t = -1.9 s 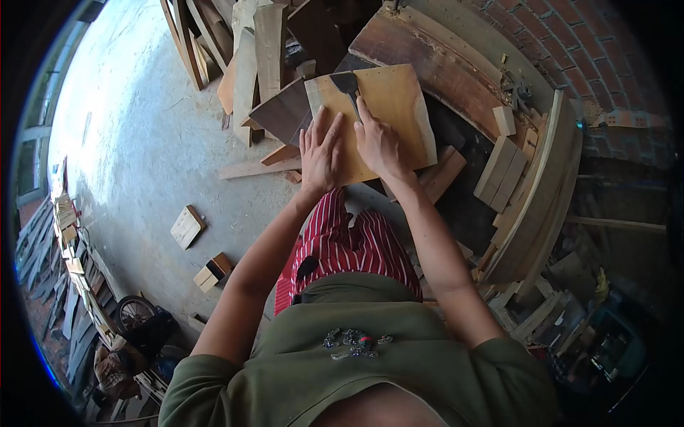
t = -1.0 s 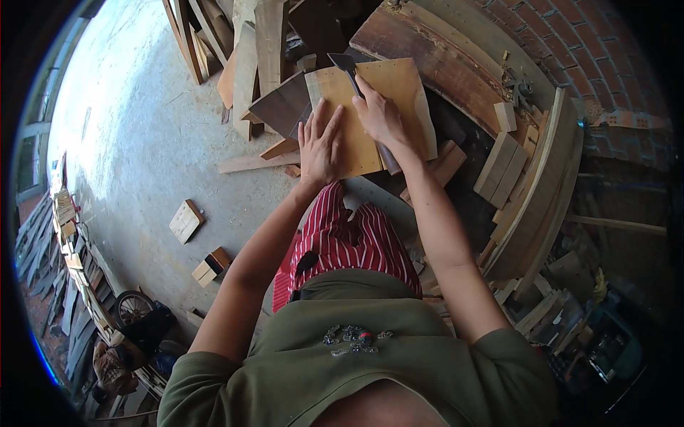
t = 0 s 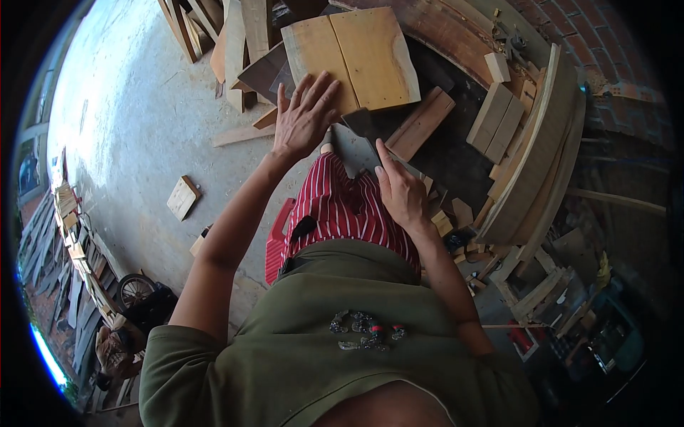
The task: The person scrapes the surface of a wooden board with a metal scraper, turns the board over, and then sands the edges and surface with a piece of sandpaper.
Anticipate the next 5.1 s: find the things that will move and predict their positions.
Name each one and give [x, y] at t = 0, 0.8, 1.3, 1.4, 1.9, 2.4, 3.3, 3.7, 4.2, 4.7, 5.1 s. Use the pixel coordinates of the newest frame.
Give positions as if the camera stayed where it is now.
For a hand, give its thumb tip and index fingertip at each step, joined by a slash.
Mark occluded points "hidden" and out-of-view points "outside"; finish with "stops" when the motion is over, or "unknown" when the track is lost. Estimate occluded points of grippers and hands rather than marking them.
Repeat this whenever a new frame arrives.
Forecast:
metal scraper: [369, 136] [360, 129] [357, 131] [358, 130] [356, 122] [355, 120] [356, 122] [354, 117] [354, 116] [355, 120] [355, 115]
right hand: [378, 170]/[381, 140] [369, 163]/[372, 132] [368, 164]/[371, 134] [368, 162]/[371, 132] [367, 157]/[371, 127] [366, 151]/[370, 121] [366, 153]/[370, 123] [363, 149]/[367, 120] stops

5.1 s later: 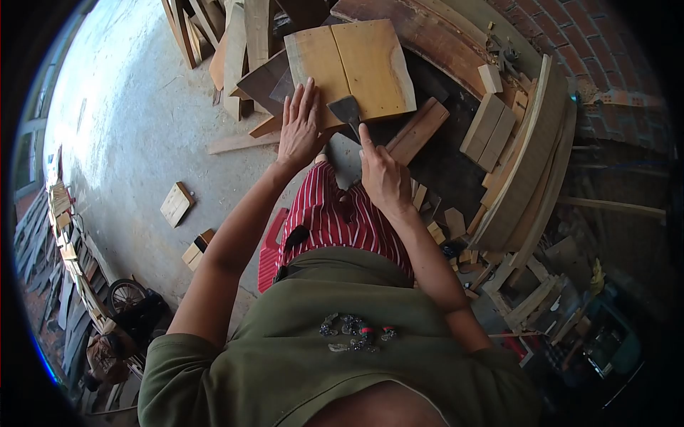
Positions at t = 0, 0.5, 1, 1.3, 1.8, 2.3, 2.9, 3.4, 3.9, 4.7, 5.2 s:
metal scraper: [353, 122] [350, 109] [349, 108] [347, 99] [345, 92] [342, 82] [339, 70] [339, 70] [336, 62] [331, 47] [332, 49]
right hand: [363, 155]/[365, 124] [359, 141]/[361, 111] [358, 139]/[362, 108] [357, 131]/[361, 103] [352, 119]/[357, 92] [350, 111]/[355, 85] [348, 98]/[352, 75] [348, 97]/[352, 73] [346, 86]/[350, 65] [339, 71]/[344, 51] [339, 70]/[343, 51]

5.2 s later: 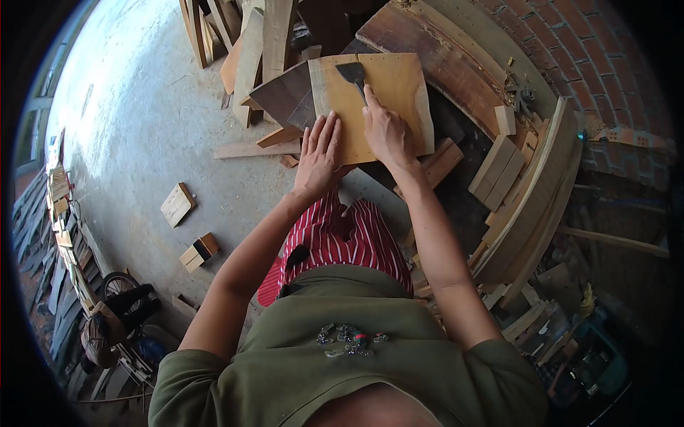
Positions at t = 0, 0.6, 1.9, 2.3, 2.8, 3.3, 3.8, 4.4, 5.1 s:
metal scraper: [359, 83] [357, 78] [384, 191] [378, 187] [377, 184] [376, 180] [374, 174] [372, 166] [373, 162]
right hand: [364, 106]/[369, 85] [363, 105]/[368, 83] [389, 222]/[394, 195] [384, 219]/[390, 190] [381, 216]/[388, 188] [381, 211]/[387, 183] [379, 205]/[386, 177] [378, 197]/[385, 170] [378, 193]/[384, 165]

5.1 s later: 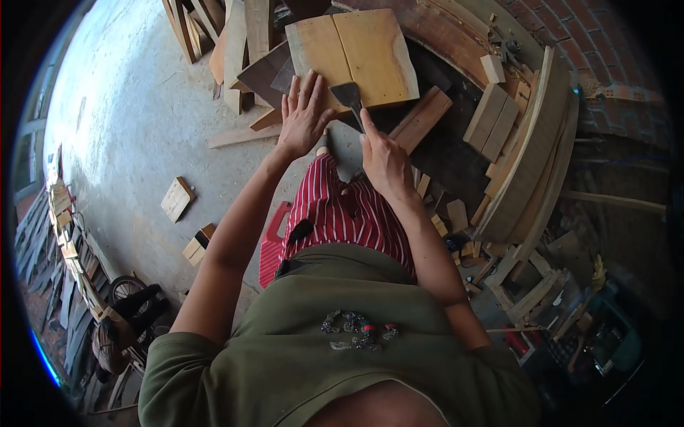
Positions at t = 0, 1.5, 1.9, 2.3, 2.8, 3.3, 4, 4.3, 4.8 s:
metal scraper: [355, 108] [354, 106] [354, 103] [353, 100] [348, 83] [345, 73] [342, 60] [343, 60] [336, 42]
right hand: [364, 139]/[367, 110] [362, 135]/[366, 106] [360, 131]/[364, 101] [361, 131]/[365, 105] [355, 111]/[360, 85] [354, 102]/[359, 76] [351, 87]/[355, 63] [351, 85]/[355, 63] [345, 64]/[347, 42]

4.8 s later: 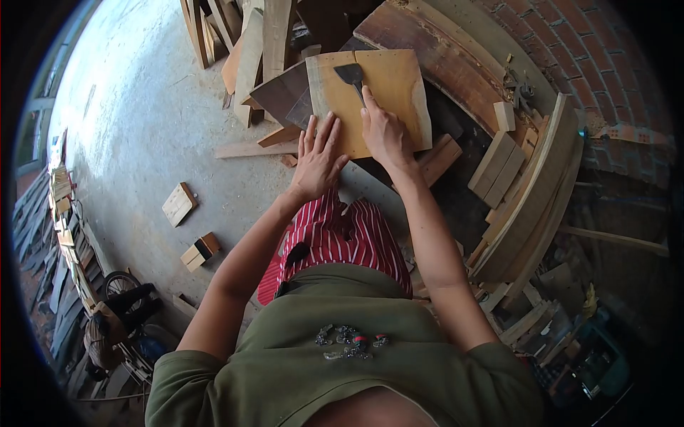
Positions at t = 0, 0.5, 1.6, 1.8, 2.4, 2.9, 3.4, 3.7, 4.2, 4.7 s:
metal scraper: [357, 85] [357, 85] [418, 118] [419, 152] [402, 181] [393, 176] [393, 172] [393, 170] [394, 178] [394, 171]
right hand: [365, 111]/[368, 86] [362, 109]/[368, 89] [417, 146]/[426, 123] [418, 180]/[427, 156] [404, 212]/[415, 186] [395, 207]/[403, 179] [395, 202]/[404, 173] stops

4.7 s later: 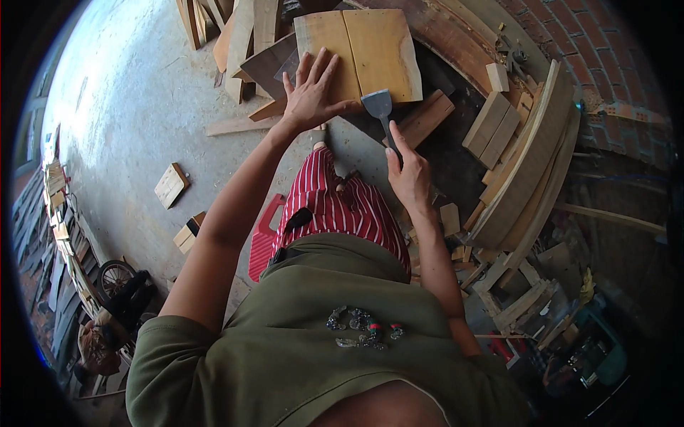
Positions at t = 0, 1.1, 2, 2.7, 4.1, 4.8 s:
metal scraper: [384, 118] [379, 100] [375, 85] [373, 72] [367, 44] [365, 38]
right hand: [389, 153]/[395, 124] [383, 132]/[388, 102] [381, 113]/[386, 85] [379, 100]/[383, 72] [372, 71]/[376, 46] [368, 62]/[374, 38]

